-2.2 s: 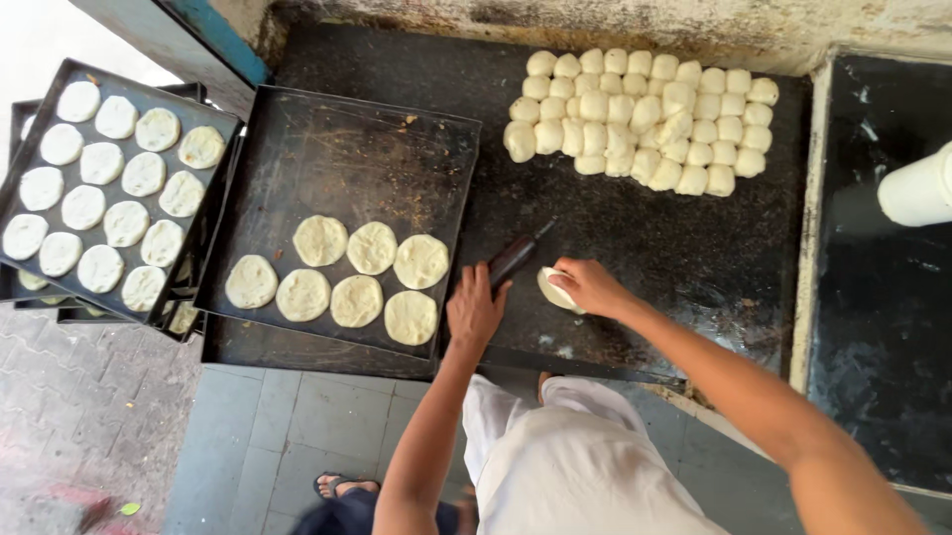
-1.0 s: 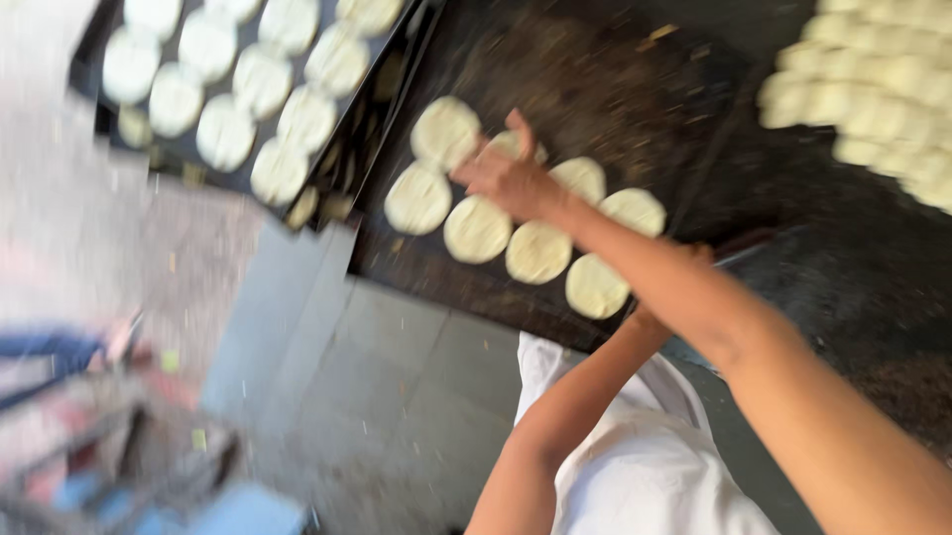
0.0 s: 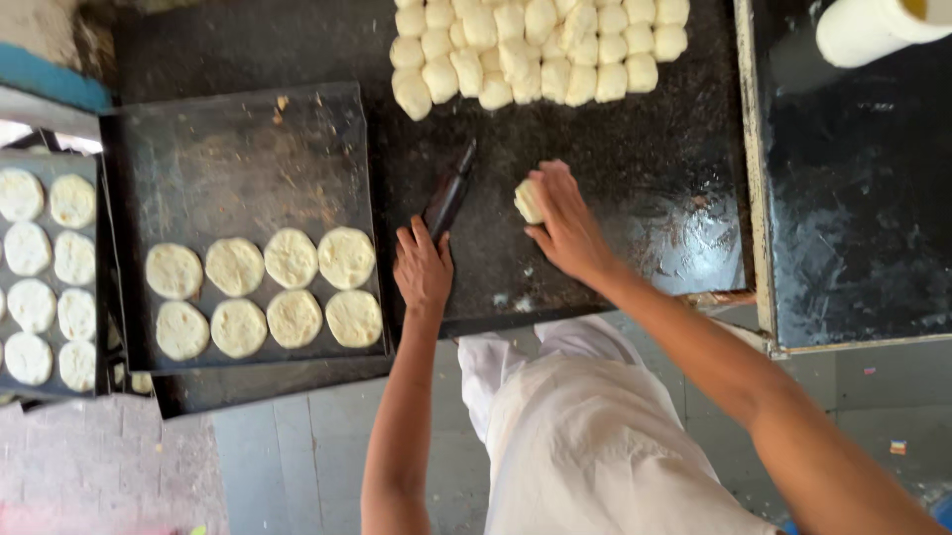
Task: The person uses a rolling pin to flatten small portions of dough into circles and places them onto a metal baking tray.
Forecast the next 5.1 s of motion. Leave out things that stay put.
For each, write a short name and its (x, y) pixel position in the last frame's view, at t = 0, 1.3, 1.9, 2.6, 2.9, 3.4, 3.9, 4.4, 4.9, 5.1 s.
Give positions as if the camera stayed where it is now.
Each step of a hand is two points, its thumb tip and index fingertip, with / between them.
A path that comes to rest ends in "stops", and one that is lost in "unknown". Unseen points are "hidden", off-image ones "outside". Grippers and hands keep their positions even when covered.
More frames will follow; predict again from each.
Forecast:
dark wooden rolling pin: (445, 205) (496, 238) (481, 258) (475, 258) (475, 251) (456, 207) (477, 206) (505, 198) (459, 232) (462, 234)
dough piece: (530, 201) (514, 225) (455, 209) (328, 182) stops
dough piece: (412, 94) (412, 94) (412, 94) (412, 94) (434, 87) (539, 183) (533, 213) (522, 232) (512, 237) (385, 236)
left hand: (444, 234)/(412, 218) (508, 255)/(479, 212) (467, 273)/(453, 244) (471, 275)/(449, 246) (470, 270)/(444, 244) (458, 230)/(427, 214) (481, 221)/(446, 208) (503, 194)/(467, 195) (461, 249)/(429, 234) (460, 252)/(429, 228)
right hand: (538, 219)/(547, 168) (543, 193)/(538, 180) (445, 180)/(445, 191) (364, 161)/(357, 141) (435, 103)/(421, 67) (549, 193)/(530, 166) (510, 260)/(517, 221) (536, 141)/(538, 138) (515, 227)/(521, 215) (405, 209)/(404, 212)

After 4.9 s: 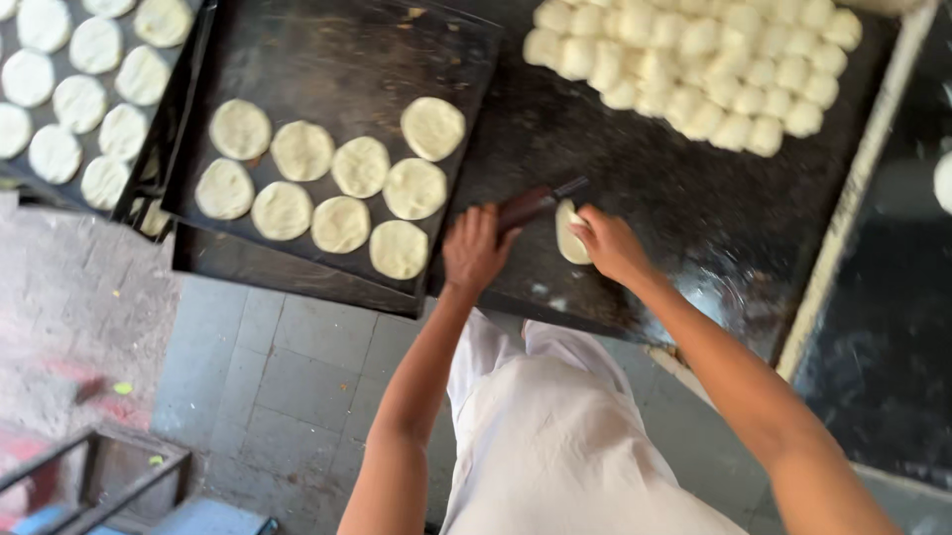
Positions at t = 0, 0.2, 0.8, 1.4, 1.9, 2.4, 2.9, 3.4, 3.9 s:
dark wooden rolling pin: (519, 210) (521, 212) (525, 220) (577, 159) (610, 144) (514, 195) (522, 201) (500, 200) (482, 199)
dough piece: (573, 233) (475, 195) (323, 80) stops
dough piece: (543, 48) (543, 48) (543, 48) (640, 209) (645, 208) (532, 185) (532, 185) (465, 198) (265, 65)
left hand: (515, 227)/(489, 202) (512, 229)/(492, 196) (511, 248)/(503, 216) (559, 186)/(549, 149) (590, 175)/(579, 132) (508, 215)/(484, 179) (518, 218)/(504, 182) (463, 202)/(437, 178) (470, 229)/(459, 194)
right hand: (574, 223)/(585, 213) (479, 170)/(475, 172) (425, 109)/(414, 92) (635, 236)/(668, 196) (628, 223)/(635, 195) (547, 157)/(545, 145) (579, 172)/(578, 163) (468, 163)/(461, 173) outside

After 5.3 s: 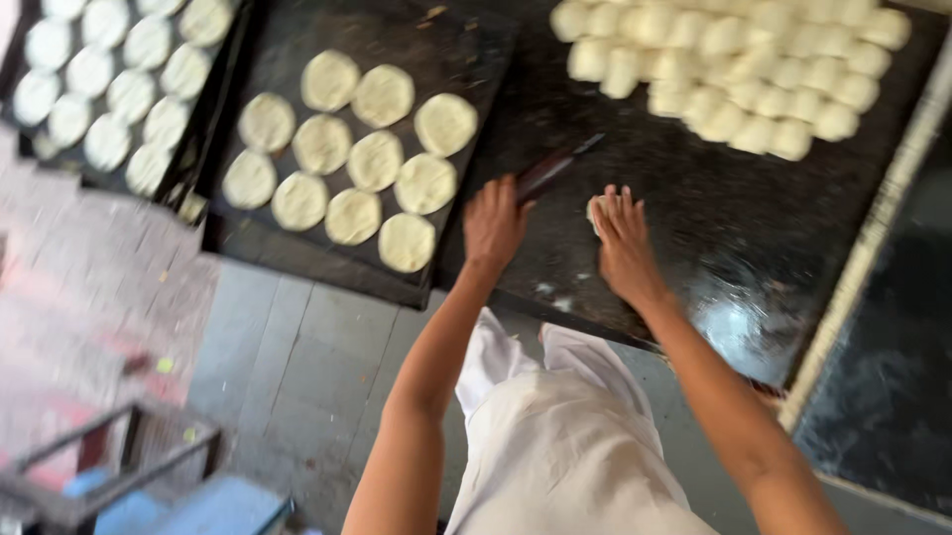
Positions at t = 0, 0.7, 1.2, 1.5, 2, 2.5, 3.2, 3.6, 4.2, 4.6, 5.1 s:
dark wooden rolling pin: (537, 177) (534, 194) (566, 200) (522, 236) (518, 228) (523, 237) (513, 206) (504, 206) (527, 267) (546, 284) (492, 241)
dough piece: (601, 215) (585, 241) (569, 234) (569, 234) (438, 85) (415, 98) stops
dough piece: hidden hidden hidden hidden hidden (539, 82) (636, 234) (622, 266) (564, 250) (564, 250) (528, 281)
left hand: (533, 203)/(508, 174) (532, 206)/(504, 179) (570, 179)/(541, 159) (520, 254)/(505, 223) (510, 246)/(494, 215) (509, 257)/(501, 221) (512, 226)/(485, 203) (505, 226)/(476, 200) (525, 275)/(506, 240) (542, 299)/(529, 256) (479, 258)/(458, 230)
right hand: (605, 235)/(597, 194) (547, 271)/(565, 227) (617, 180)/(614, 169) (613, 229)/(629, 212) (466, 101)/(463, 104) (535, 106)/(547, 75) (601, 239)/(609, 206) (534, 289)/(558, 231) (575, 242)/(574, 231) (602, 261)/(601, 247) (515, 260)/(512, 257)

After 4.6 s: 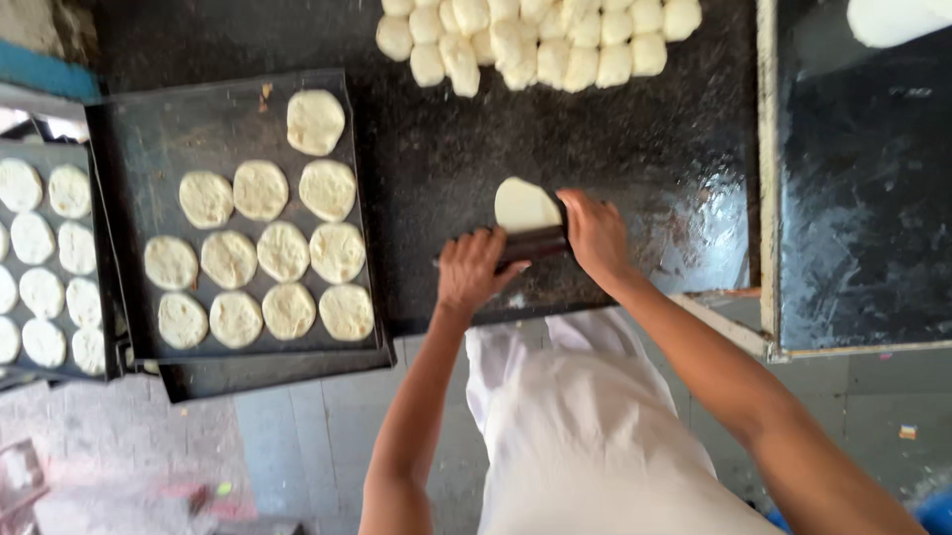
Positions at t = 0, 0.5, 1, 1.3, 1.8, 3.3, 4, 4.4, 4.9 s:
dark wooden rolling pin: (524, 245) (457, 225) (490, 231) (480, 236) (466, 202) (525, 216) (472, 207) (485, 220) (483, 208)
dough piece: (525, 208) (503, 249) (261, 124) stops
dough piece: (461, 67) (461, 67) (461, 67) (461, 67) (545, 199) (533, 198) (530, 222) (209, 107) (206, 145)
left hand: (525, 260)/(498, 225) (452, 246)/(421, 227) (482, 254)/(461, 230) (475, 257)/(453, 233) (466, 225)/(434, 209) (527, 227)/(488, 207) (468, 219)/(433, 206) (485, 236)/(460, 205) (485, 240)/(464, 212)
right hand: (567, 203)/(561, 190) (485, 234)/(482, 232) (277, 95)/(262, 89) (379, 125)/(379, 102) (564, 215)/(552, 180) (555, 158)/(550, 146) (526, 208)/(534, 192) (239, 105)/(243, 110) (436, 168)/(438, 151)

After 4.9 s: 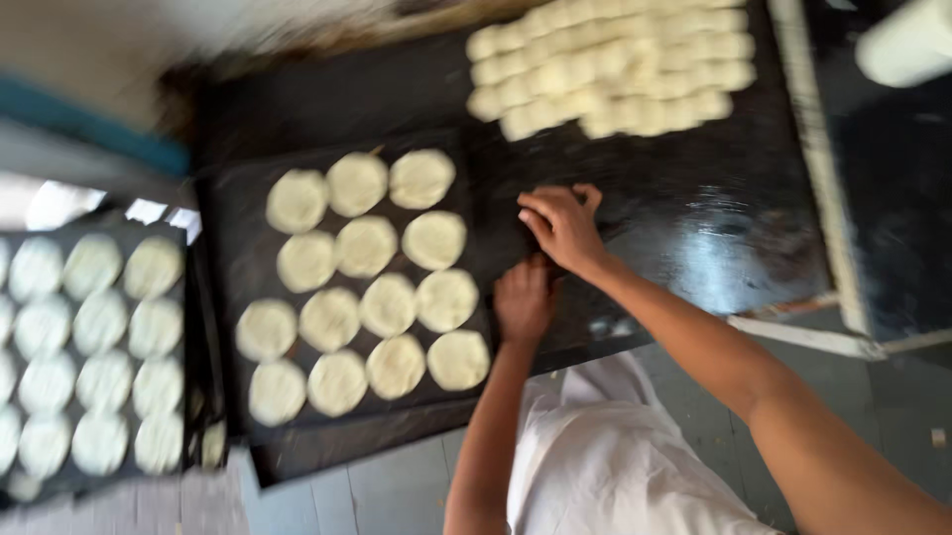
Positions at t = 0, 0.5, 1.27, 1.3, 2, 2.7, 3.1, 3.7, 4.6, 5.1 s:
dark wooden rolling pin: (557, 252) (556, 239) (548, 219) (551, 221) (547, 222) (572, 230) (531, 272) (551, 284) (573, 238) (584, 213)
dough piece: (599, 122) (637, 146) (656, 240) (657, 226) (620, 247) (596, 259) (604, 262) (402, 292) (302, 230) (302, 230)
dough piece: hidden hidden hidden hidden hidden (671, 124) (671, 124) hidden hidden (642, 121)
left hand: (558, 283)/(537, 257) (562, 260)/(530, 241) (555, 244)/(522, 231) (560, 243)/(526, 228) (547, 246)/(516, 226) (575, 227)/(535, 221) (543, 287)/(512, 283) (554, 300)/(530, 280) (598, 295)/(589, 272) (574, 233)/(551, 207)
right hand: (522, 214)/(523, 199) (634, 170)/(636, 140) (649, 259)/(634, 231) (648, 252)/(636, 226) (584, 292)/(597, 246) (596, 168)/(600, 171) (611, 251)/(623, 233) (386, 287)/(375, 277) (560, 255)/(558, 248) (638, 148)/(638, 118)

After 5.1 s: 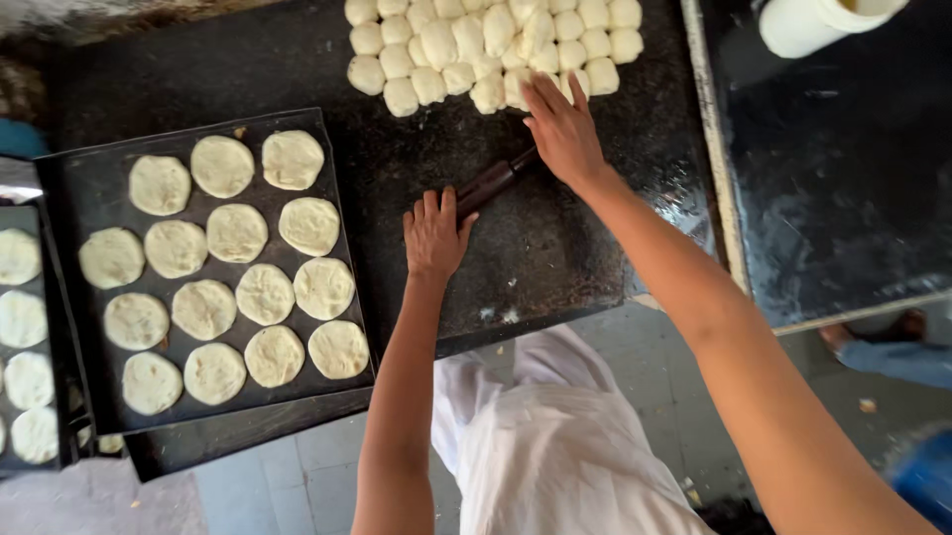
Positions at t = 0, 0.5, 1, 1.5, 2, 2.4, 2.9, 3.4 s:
dark wooden rolling pin: (480, 189) (470, 203) (477, 206) (502, 211) (519, 241) (460, 218) (478, 228) (497, 239)
dough piece: (522, 89) (552, 181) (542, 207) (522, 219) (522, 219) (523, 240) (131, 147) (131, 147)
left hand: (471, 211)/(446, 184) (470, 224)/(435, 217) (479, 231)/(446, 223) (499, 224)/(463, 216) (525, 265)/(492, 228) (464, 245)/(429, 230) (484, 257)/(467, 238) (396, 312)/(354, 321)
right hand: (528, 119)/(524, 87) (553, 212)/(561, 173) (537, 239)/(521, 195) (523, 179)/(521, 162) (550, 206)/(540, 194) (506, 232)/(508, 223) (96, 122)/(124, 128) (503, 228)/(502, 201)

